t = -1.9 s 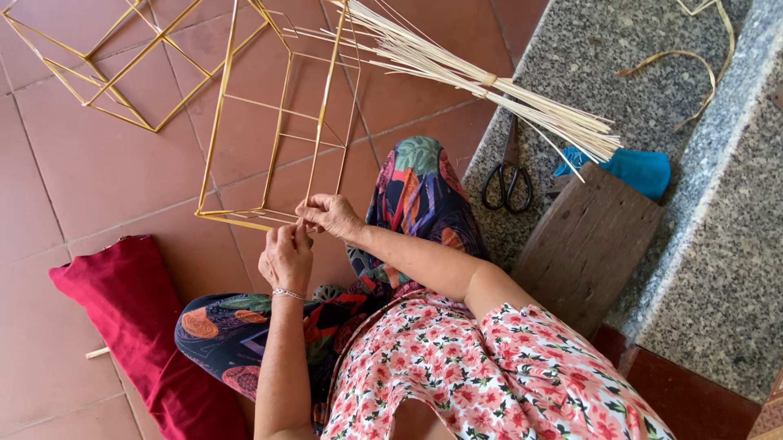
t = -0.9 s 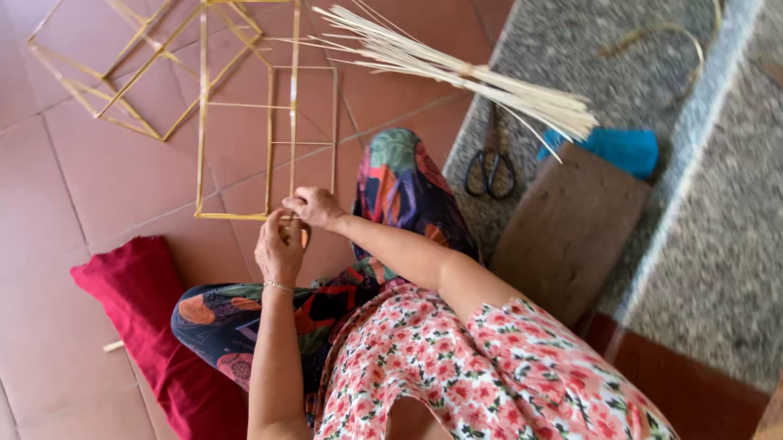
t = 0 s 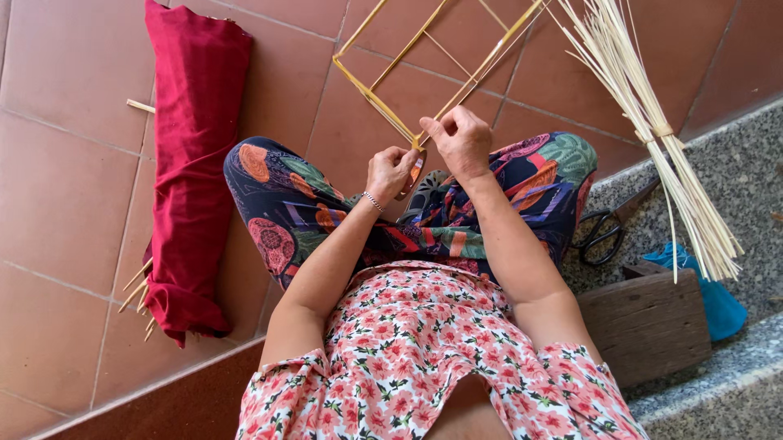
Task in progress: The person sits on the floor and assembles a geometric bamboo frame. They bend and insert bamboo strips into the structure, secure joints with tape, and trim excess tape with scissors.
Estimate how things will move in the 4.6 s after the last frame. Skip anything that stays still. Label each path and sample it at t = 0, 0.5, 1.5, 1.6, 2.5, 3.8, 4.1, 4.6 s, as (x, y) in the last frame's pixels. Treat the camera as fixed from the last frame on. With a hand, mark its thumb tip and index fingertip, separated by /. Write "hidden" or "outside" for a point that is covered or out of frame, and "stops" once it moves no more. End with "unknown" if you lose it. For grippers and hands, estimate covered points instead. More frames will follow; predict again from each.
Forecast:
bamboo frame with yellow taped edges: (438, 51) (452, 28) outside outside (464, 47) (451, 38) stops
roll of yellow tape: (412, 171) (416, 158) (441, 111) (447, 117) (351, 125) hidden hidden hidden
left hand: (416, 151)/(414, 161) (418, 147)/(413, 172) (404, 86)/(423, 96) (416, 92)/(429, 102) (344, 94)/(342, 110) (346, 98)/(345, 96) (355, 103)/(342, 97) (402, 126)/(391, 126)
right hand: (425, 119)/(443, 128) (408, 124)/(418, 125) (541, 58)/(510, 64) (542, 71)/(510, 80) (557, 107)/(548, 99) (469, 116)/(475, 106) (486, 105)/(501, 108) (528, 82)/(527, 71)

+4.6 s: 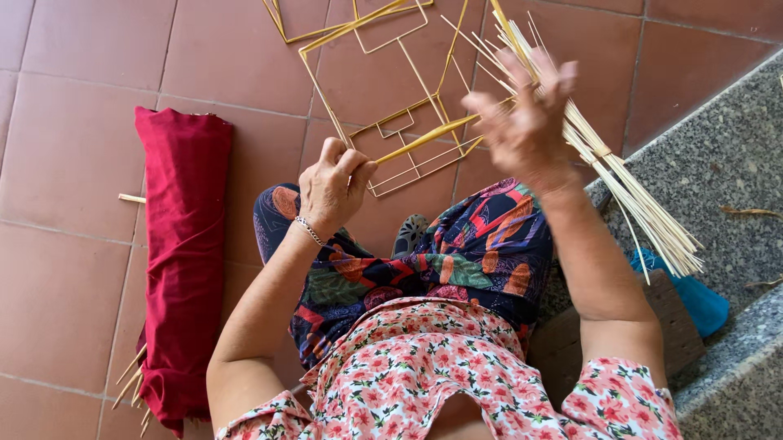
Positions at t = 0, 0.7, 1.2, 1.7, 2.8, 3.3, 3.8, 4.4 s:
bamboo frame with yellow taped edges: (404, 92) (422, 83) (419, 73) (412, 84) (374, 85) (378, 100) (393, 102) (396, 102)
roll of yellow tape: hidden hidden (341, 174) (337, 199) (414, 130) (426, 149) (301, 163) (266, 175)
left hand: (374, 164)/(364, 165) (367, 154)/(360, 156) (349, 171)/(331, 140) (334, 172)/(331, 174) (390, 145)/(396, 134) (424, 145)/(423, 149) (294, 139)/(296, 153) (286, 164)/(255, 168)
right hand: (477, 116)/(474, 107) (389, 145)/(395, 147) (348, 164)/(360, 155) (345, 166)/(356, 161) (469, 83)/(462, 88) (495, 122)/(498, 124) (507, 124)/(510, 126) (509, 125)/(513, 126)

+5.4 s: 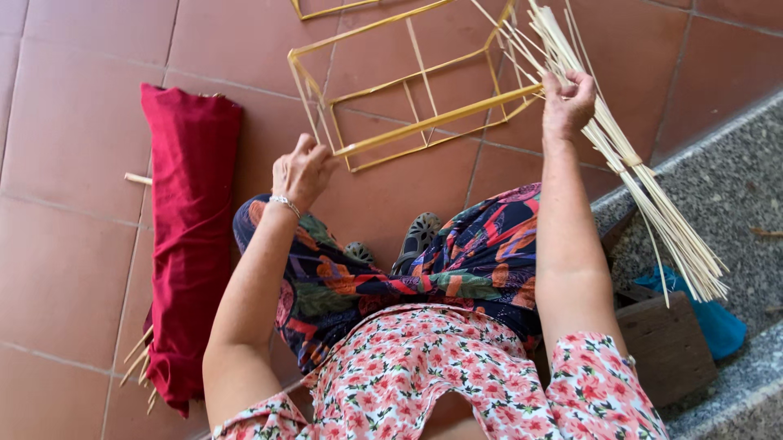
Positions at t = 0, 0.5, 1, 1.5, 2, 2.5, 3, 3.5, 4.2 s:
bamboo frame with yellow taped edges: (416, 83) (410, 94) (409, 92) (405, 91) (400, 88) (406, 82) (406, 81) (405, 79) (403, 75)
roll of yellow tape: (290, 188) (295, 203) (301, 204) (307, 205) (310, 204) hidden hidden hidden hidden
left hand: (335, 159)/(328, 159) (354, 191)/(351, 186) (366, 191)/(356, 189) (372, 190)/(361, 189) (374, 184)/(370, 181) (382, 184)/(370, 184) (382, 179)/(368, 185) stops
right hand: (551, 72)/(568, 75) (494, 74)/(491, 75) (466, 89)/(468, 94) (437, 108)/(444, 108) (417, 126)/(424, 118) (418, 132)/(410, 134) (440, 105)/(430, 100) (437, 99)/(431, 107) (465, 55)/(463, 59)

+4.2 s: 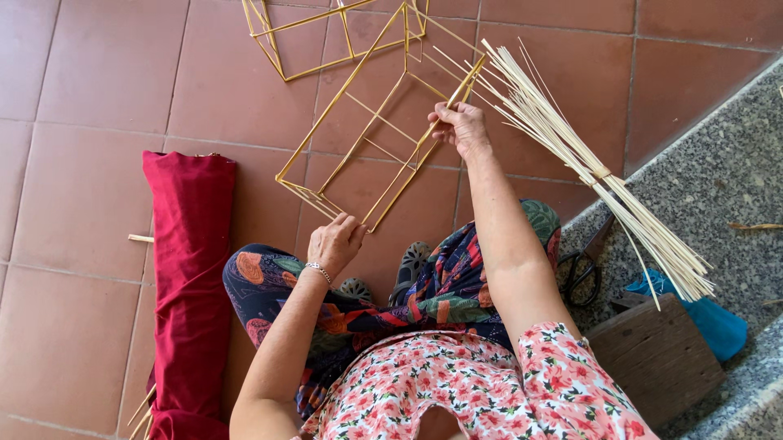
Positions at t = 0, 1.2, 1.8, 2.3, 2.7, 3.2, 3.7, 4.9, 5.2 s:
bamboo frame with yellow taped edges: (382, 128) (381, 128) (390, 127) (394, 132) (392, 124) (387, 95) (364, 130) (394, 149) (399, 147)
roll of yellow tape: hidden hidden hidden (352, 226) (344, 227) (361, 223) (329, 204) (300, 233) (299, 229)
left hand: (366, 227)/(355, 232) (365, 226)/(357, 230) (362, 218)/(352, 222) (354, 232)/(342, 217) (339, 226)/(332, 235) (358, 209)/(350, 220) (300, 213)/(332, 215) (312, 216)/(294, 220) (325, 210)/(290, 217)
right hand: (439, 105)/(439, 108) (439, 105)/(431, 109) (440, 120)/(455, 121) (358, 208)/(354, 203) (356, 205)/(358, 206) (345, 205)/(351, 204) (389, 108)/(391, 112) (494, 143)/(501, 147) (497, 144)/(506, 145)

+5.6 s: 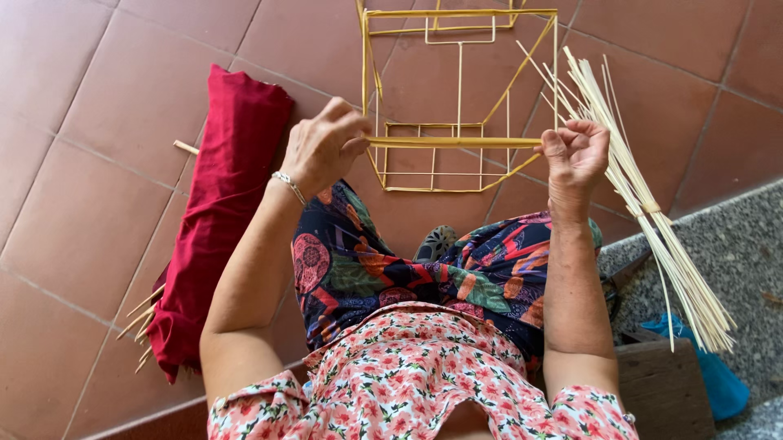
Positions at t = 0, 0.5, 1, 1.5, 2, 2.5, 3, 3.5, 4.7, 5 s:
bamboo frame with yellow taped edges: (455, 104) (449, 100) (459, 99) (462, 100) (461, 100) (472, 105) (462, 82) (481, 92) (464, 94) (463, 94)
roll of yellow tape: (320, 155) (295, 145) (333, 162) (354, 181) (371, 182) (383, 183) (404, 174) (427, 163) (415, 176) (417, 182)
black scissors: (617, 284) (617, 284) (617, 284) (617, 284) (617, 284) (617, 284) (617, 284) (601, 261) (462, 197) (455, 190)
left hand: (367, 143)/(361, 129) (375, 147)/(364, 145) (409, 157)/(411, 148) (438, 172)/(425, 175) (445, 182)/(441, 178) (456, 193)/(450, 182) (423, 152)/(416, 161) (417, 159)/(430, 125) (419, 168)/(416, 164) (421, 175)/(420, 173)
right hand: (547, 131)/(565, 129) (462, 148)/(465, 137) (566, 91)/(566, 99) (499, 138)/(486, 123) (504, 138)/(488, 140) (477, 167)/(468, 173) (557, 233)/(546, 232) (572, 271)/(599, 270) (500, 248)/(474, 213) (477, 235)/(464, 204)

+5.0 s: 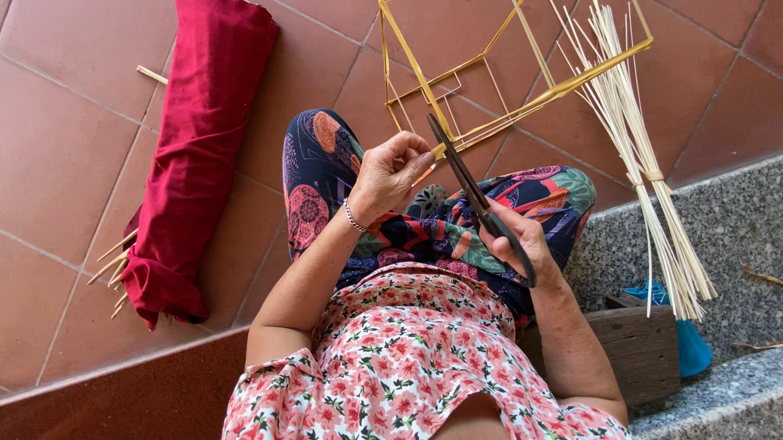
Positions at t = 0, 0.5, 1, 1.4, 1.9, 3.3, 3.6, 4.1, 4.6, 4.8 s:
bamboo frame with yellow taped edges: (495, 67) (520, 79) (505, 74) (459, 40) (418, 66) (461, 78) (455, 67) (442, 66) (454, 77) (457, 74)
roll of yellow tape: (425, 167) (393, 151) (357, 132) (325, 115) (308, 122) (486, 188) (477, 171) (476, 164) (374, 169) (370, 166)
black scissors: (481, 205) (623, 231) (586, 248) (595, 247) (617, 247) stops
left hand: (430, 160)/(427, 156) (433, 179)/(429, 169) (453, 162)/(449, 157) (339, 97)/(343, 91) (308, 78)/(304, 73) (479, 209)/(489, 155) (474, 195)/(484, 151) (464, 178)/(465, 154) (404, 164)/(381, 160) (401, 159)/(368, 161)
right hand: (494, 245)/(475, 193) (589, 249)/(605, 226) (555, 263)/(587, 251) (581, 209)/(591, 201) (530, 53)/(542, 23) (527, 170)/(534, 176) (552, 133)/(555, 139) (537, 121)/(542, 125) (539, 124)/(557, 124) (540, 125)/(557, 128)

